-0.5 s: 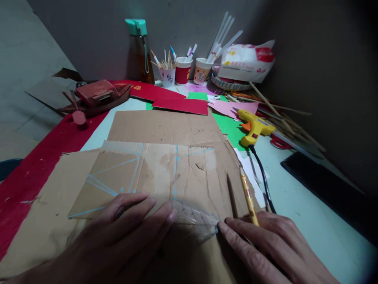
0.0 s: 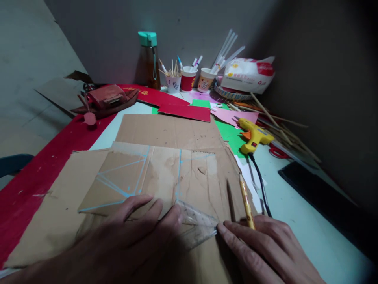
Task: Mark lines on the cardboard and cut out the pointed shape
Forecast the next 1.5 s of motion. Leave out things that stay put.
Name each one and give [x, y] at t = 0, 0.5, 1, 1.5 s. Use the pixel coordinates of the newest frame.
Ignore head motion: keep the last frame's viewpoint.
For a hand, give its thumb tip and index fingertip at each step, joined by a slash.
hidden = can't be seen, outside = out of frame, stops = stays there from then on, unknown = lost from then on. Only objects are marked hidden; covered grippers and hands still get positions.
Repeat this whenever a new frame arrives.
yellow patterned pencil: hidden [307, 237] [374, 214] [327, 209]

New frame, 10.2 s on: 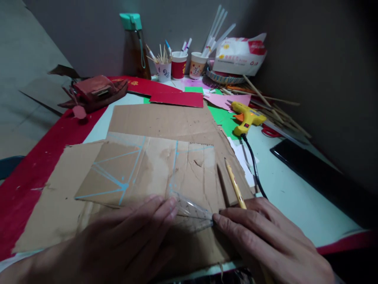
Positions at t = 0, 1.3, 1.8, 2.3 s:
yellow patterned pencil: [243, 207] [256, 201] [271, 201] [345, 252]
left hand: [153, 243]/[176, 228] [151, 261]/[178, 237] unknown
right hand: [237, 262]/[216, 219] [228, 193]/[201, 200] [228, 186]/[217, 214] [296, 226]/[270, 257]

